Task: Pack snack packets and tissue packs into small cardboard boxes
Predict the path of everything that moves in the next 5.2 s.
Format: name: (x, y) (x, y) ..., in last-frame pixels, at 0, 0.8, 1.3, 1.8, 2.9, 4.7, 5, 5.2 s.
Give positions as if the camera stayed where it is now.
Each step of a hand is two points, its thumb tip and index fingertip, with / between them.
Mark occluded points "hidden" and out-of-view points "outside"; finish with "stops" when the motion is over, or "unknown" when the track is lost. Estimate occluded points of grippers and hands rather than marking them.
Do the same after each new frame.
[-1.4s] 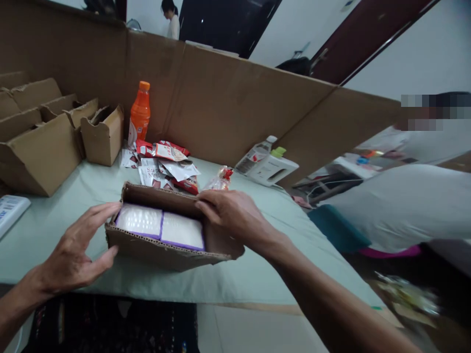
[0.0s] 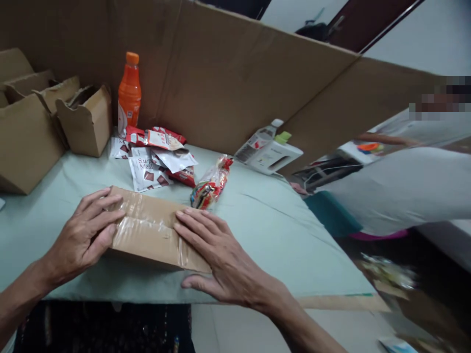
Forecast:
small taped cardboard box: (151, 231) (283, 261) (301, 178) stops
small taped cardboard box: (86, 122) (86, 122) (86, 122) (86, 122) (111, 221) (145, 230) (156, 233) (157, 236)
red and clear snack bag: (211, 183) (211, 183) (211, 183) (211, 183) (211, 183) (305, 60) (145, 244) (137, 233)
left hand: (109, 227)/(127, 213) (139, 234)/(148, 219) (153, 223)/(157, 209) (162, 232)/(161, 218) (22, 260)/(27, 271) (71, 288)/(79, 286) (66, 276)/(87, 262) (60, 272)/(77, 263)
right hand: (177, 285)/(166, 223) (306, 295)/(300, 255) (309, 174)/(317, 174) (232, 230)/(228, 226) (200, 243)/(197, 232) (306, 112)/(280, 140) (192, 220)/(185, 237) (188, 218)/(196, 234)

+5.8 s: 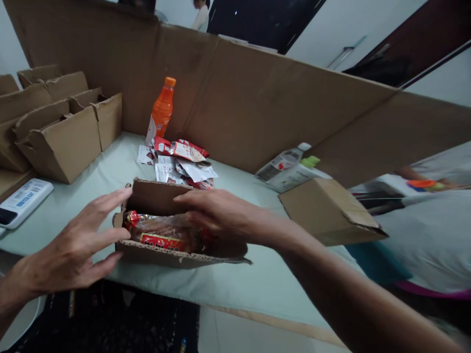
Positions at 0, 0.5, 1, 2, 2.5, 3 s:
small taped cardboard box: (177, 230) (180, 225) (180, 225) (158, 222) (319, 275) hidden
left hand: (113, 241)/(127, 238) (130, 238)/(141, 220) (132, 234)/(143, 228) (127, 224)/(147, 211) (166, 233)/(181, 215) (164, 231)/(169, 219)
right hand: (184, 216)/(169, 210) (208, 202)/(192, 199) (216, 237)/(196, 218) (186, 255)/(168, 215) (353, 304)/(354, 264) unknown

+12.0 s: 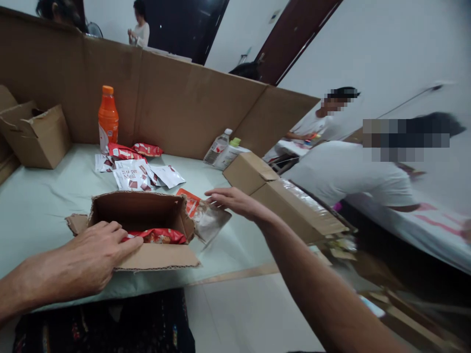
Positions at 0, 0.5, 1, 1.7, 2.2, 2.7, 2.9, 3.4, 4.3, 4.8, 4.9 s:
small cardboard box with torn flaps: (138, 231) (137, 231) (140, 232) (143, 248) (140, 237) (142, 237) (137, 226) (139, 225) stops
orange-red and white snack pouch: (202, 214) (203, 221) (200, 222) (148, 218) (130, 223) (134, 219) (135, 217) (135, 217) (135, 217) hidden hidden
left hand: (105, 255)/(139, 249) (108, 257)/(139, 246) (101, 257)/(140, 246) (116, 259)/(146, 250) (114, 269)/(142, 244) (108, 271)/(141, 242) (95, 263)/(128, 239) (94, 242)/(71, 197) (99, 235)/(101, 211) (103, 227)/(106, 206) (102, 227)/(110, 211)
right hand: (209, 199)/(201, 200) (227, 235)/(213, 213) (202, 233)/(201, 234) (174, 217)/(148, 220) (155, 231)/(147, 229) unknown

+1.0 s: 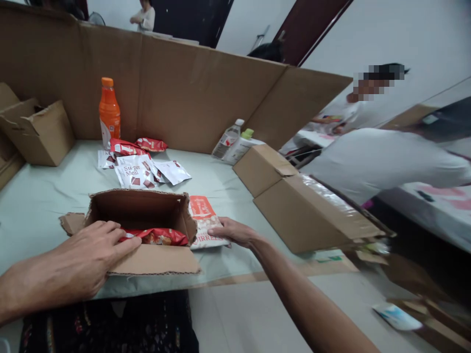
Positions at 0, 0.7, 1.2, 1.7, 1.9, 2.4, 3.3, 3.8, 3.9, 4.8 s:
small cardboard box with torn flaps: (138, 233) (140, 251) (138, 238) (140, 239) (133, 229) (136, 227) (137, 224) (138, 224) (140, 224) (242, 179)
orange-red and white snack pouch: (205, 222) (145, 220) (131, 223) (133, 219) (134, 217) (134, 217) (134, 217) hidden hidden hidden
left hand: (99, 258)/(139, 247) (112, 261)/(144, 253) (112, 271)/(141, 246) (106, 272)/(140, 244) (90, 265)/(123, 242) (91, 243)/(66, 198) (95, 237)/(97, 212) (100, 228)/(104, 207) (99, 228)/(108, 211) (150, 225)/(154, 211)
right hand: (207, 234)/(207, 234) (173, 219)/(145, 222) (155, 231)/(148, 229) unknown

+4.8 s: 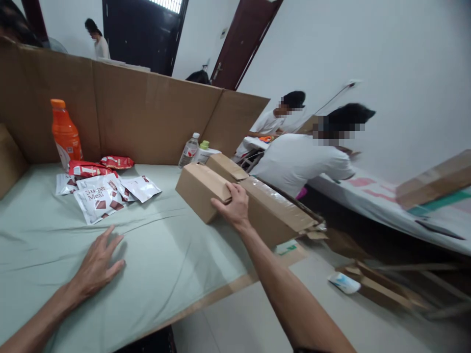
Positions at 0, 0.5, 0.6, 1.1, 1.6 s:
small cardboard box with torn flaps: (205, 191) (206, 178) (204, 179) (203, 184) (203, 184)
left hand: (118, 256)/(122, 238) (120, 261)/(125, 247) (120, 265)/(125, 249) (104, 260)/(104, 236) outside
right hand: (214, 199)/(224, 185) (210, 179)/(223, 175) (208, 183)/(224, 175) (135, 243)/(135, 232) (136, 243)/(135, 231)

